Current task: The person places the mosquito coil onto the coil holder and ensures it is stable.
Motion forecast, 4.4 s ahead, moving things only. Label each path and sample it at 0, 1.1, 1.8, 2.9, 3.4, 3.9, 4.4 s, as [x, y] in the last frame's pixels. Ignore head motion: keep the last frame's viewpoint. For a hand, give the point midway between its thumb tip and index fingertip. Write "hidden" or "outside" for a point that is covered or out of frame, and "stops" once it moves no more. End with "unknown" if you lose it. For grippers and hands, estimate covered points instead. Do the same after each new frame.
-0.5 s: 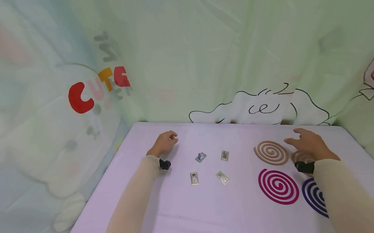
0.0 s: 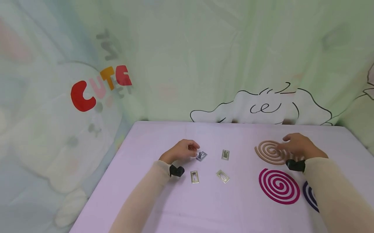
small silver metal coil holder: [202, 156] [203, 154] [205, 156] [217, 162] [218, 160] stops
left hand: [206, 151] [209, 155] [212, 157] [223, 162] [226, 161] stops

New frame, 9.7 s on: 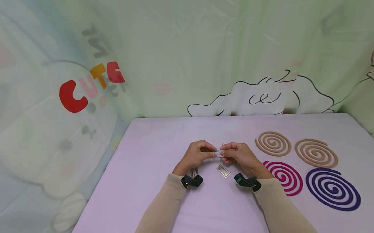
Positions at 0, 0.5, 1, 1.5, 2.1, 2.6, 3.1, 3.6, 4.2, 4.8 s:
right hand: [229, 152] [229, 151] [229, 151] [229, 150] [229, 150] [229, 151] [229, 151] [243, 144] [276, 130] [284, 134]

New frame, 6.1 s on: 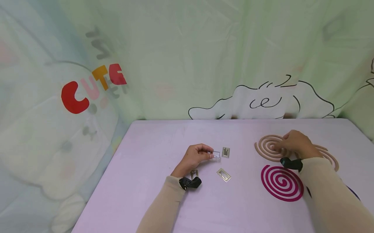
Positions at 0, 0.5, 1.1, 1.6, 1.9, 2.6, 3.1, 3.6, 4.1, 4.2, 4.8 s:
tan spiral mosquito coil: [272, 148] [272, 148] [270, 149] [265, 148] [261, 148] [252, 150] [245, 150] [241, 149] [236, 149] [234, 149] [227, 151]
right hand: [287, 145] [287, 142] [283, 140] [277, 139] [272, 140] [263, 142] [257, 142] [252, 141] [248, 141] [246, 142] [238, 143]

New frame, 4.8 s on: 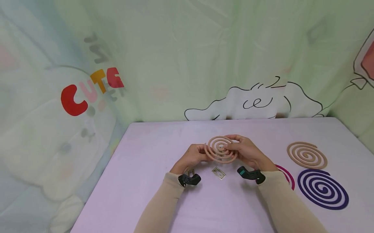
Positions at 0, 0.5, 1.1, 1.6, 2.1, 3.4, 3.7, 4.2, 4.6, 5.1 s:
tan spiral mosquito coil: [221, 150] [216, 151] [214, 151] stops
right hand: [232, 142] [227, 142] [225, 143] stops

